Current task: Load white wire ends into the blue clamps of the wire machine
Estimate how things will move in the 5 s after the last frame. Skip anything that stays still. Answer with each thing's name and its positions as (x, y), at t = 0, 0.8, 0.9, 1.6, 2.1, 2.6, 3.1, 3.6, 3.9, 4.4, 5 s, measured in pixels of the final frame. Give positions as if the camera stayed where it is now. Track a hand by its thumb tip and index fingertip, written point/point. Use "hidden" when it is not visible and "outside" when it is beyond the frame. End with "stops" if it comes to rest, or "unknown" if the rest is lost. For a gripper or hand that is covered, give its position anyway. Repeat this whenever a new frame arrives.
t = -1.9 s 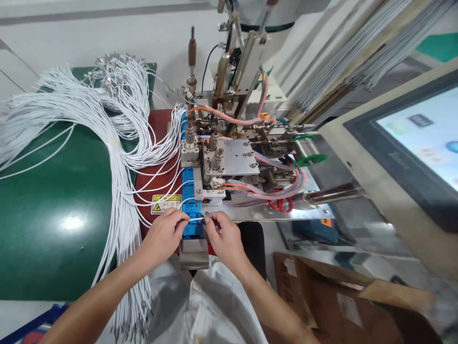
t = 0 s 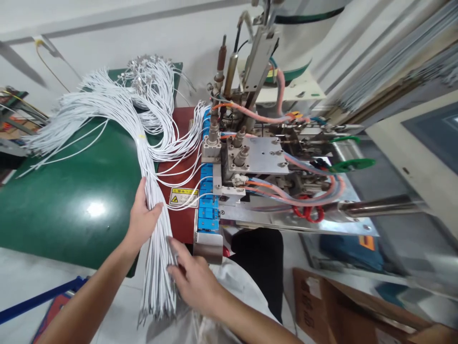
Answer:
white wire: hidden (207, 239) (212, 228) (218, 216) (215, 213) (217, 220) (216, 216) (217, 215) (215, 213) stops
right hand: (175, 268)/(170, 238) (233, 242)/(225, 238) (231, 237)/(224, 230) (227, 219)/(222, 218) (222, 215)/(219, 220) (223, 222)/(221, 227) (220, 218)/(218, 226) (224, 217)/(220, 221) (227, 214)/(224, 219) (225, 215)/(222, 220) (223, 208)/(225, 221)

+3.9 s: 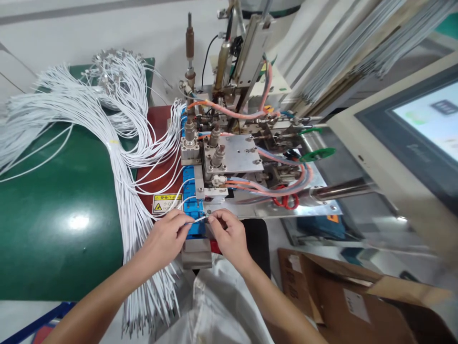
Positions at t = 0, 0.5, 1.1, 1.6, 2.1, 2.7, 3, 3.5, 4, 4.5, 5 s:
white wire: (199, 220) (197, 218) (196, 217) (190, 198) stops
white wire: hidden hidden hidden (174, 255) (203, 223) (204, 221) (202, 222) (200, 219) (200, 226) (201, 221) (198, 218)
left hand: (188, 224)/(196, 222) (186, 220)/(192, 221) (183, 224)/(192, 220) (175, 259)/(169, 264) (194, 224)/(196, 228) (199, 223)/(203, 221) (198, 224)/(203, 221) (196, 222)/(199, 222) (196, 229)/(201, 233) (197, 224)/(201, 224) (185, 221)/(193, 220)
right hand: (212, 217)/(209, 223) (211, 218)/(208, 223) (208, 211)/(211, 224) (237, 206)/(231, 220) (223, 229)/(214, 224) (213, 219)/(209, 218) (208, 219)/(206, 223) (205, 221)/(203, 223) (206, 223)/(208, 234) (207, 220)/(206, 225) (211, 218)/(210, 224)

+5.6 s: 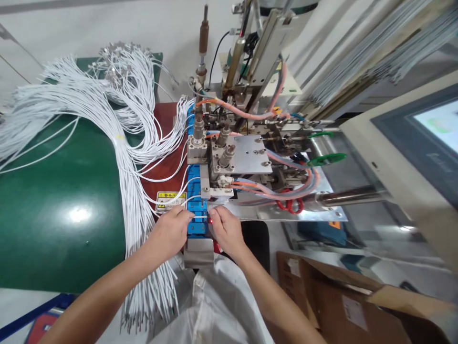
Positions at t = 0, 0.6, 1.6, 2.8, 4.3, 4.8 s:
white wire: (200, 216) (195, 197) stops
white wire: hidden hidden (222, 234) (213, 230) (207, 225) (209, 223)
left hand: (186, 218)/(194, 219) (184, 238)/(190, 234) (211, 237)/(214, 223) (210, 230)/(213, 238) (203, 229)/(205, 230) (205, 228)/(205, 228)
right hand: (213, 211)/(213, 223) (234, 206)/(228, 218) (239, 232)/(231, 231) (217, 226)/(216, 232) (214, 225)/(212, 236) (213, 223)/(213, 228)

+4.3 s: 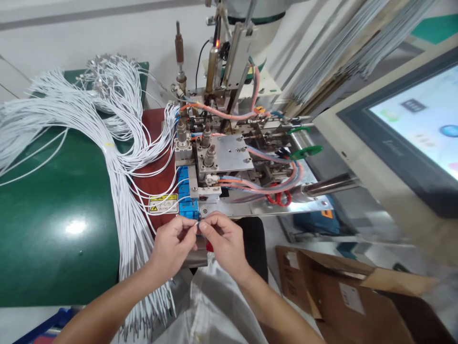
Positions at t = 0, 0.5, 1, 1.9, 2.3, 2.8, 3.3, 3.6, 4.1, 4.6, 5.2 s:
white wire: (197, 224) (198, 221) (194, 219) (192, 216) (192, 217) (194, 216) (195, 216) (193, 217) (185, 198) stops
white wire: hidden hidden hidden hidden hidden hidden hidden hidden (174, 268) (199, 227) (195, 222)
left hand: (194, 228)/(196, 229) (196, 227)/(197, 227) (185, 224)/(189, 223) (183, 216)/(189, 219) (181, 220)/(191, 218) (179, 224)/(198, 217) (179, 223)/(197, 217) (170, 230)/(185, 218) (171, 261)/(167, 266) (195, 231)/(200, 225) (191, 225)/(196, 228)
right hand: (203, 223)/(202, 233) (203, 222)/(203, 226) (205, 217)/(204, 222) (204, 210)/(203, 221) (203, 210)/(204, 222) (205, 210)/(206, 222) (203, 209)/(208, 223) (217, 206)/(213, 218) (225, 208)/(222, 224) (209, 226)/(206, 232) (202, 222)/(198, 225)

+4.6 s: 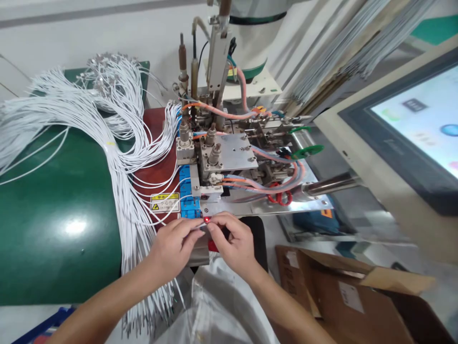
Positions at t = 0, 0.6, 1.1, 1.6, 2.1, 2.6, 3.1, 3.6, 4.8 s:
white wire: (201, 226) (197, 221) (198, 222) (195, 217) (197, 223) (195, 220) (197, 219) (194, 215) (187, 197)
left hand: (197, 230)/(202, 224) (193, 223)/(197, 226) (194, 226)/(198, 229) (191, 222)/(195, 224) (192, 227)/(198, 227) (191, 223)/(194, 223) (191, 224)/(193, 216) (183, 217)/(189, 219) (172, 265)/(164, 270)
right hand: (211, 224)/(208, 230) (205, 220)/(200, 224) (204, 221)/(202, 226) (202, 219)/(198, 224) (204, 221)/(203, 227) (201, 220)/(199, 230) (207, 217)/(205, 222) (207, 215)/(205, 221) (226, 204)/(223, 219)

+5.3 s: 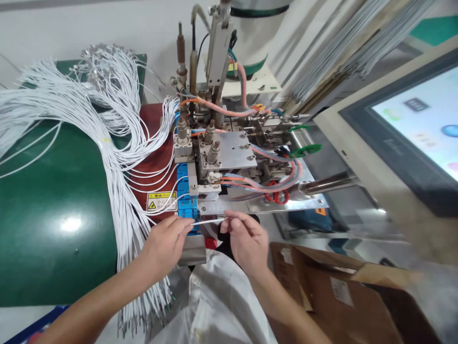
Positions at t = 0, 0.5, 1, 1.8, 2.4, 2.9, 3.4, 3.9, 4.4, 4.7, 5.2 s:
white wire: (208, 222) (205, 226) (199, 223) (194, 221) (192, 219) (192, 221) (194, 222) (191, 215) (191, 215) (191, 213) (184, 195)
left hand: (189, 228)/(196, 222) (200, 229)/(206, 227) (195, 227)/(197, 227) (193, 224)/(192, 227) (188, 222)/(191, 222) (192, 221)/(189, 224) (193, 224)/(192, 213) (181, 218)/(187, 218) (182, 218)/(187, 219) (179, 221)/(187, 215) (172, 257)/(171, 261)
right hand: (236, 219)/(222, 216) (211, 224)/(209, 227) (206, 223)/(203, 228) (201, 221)/(198, 227) (199, 218)/(195, 222) (199, 220)/(197, 229) (203, 220)/(202, 227) (204, 215)/(202, 219) (203, 207)/(203, 219) (210, 203)/(209, 215) (221, 207)/(216, 220)

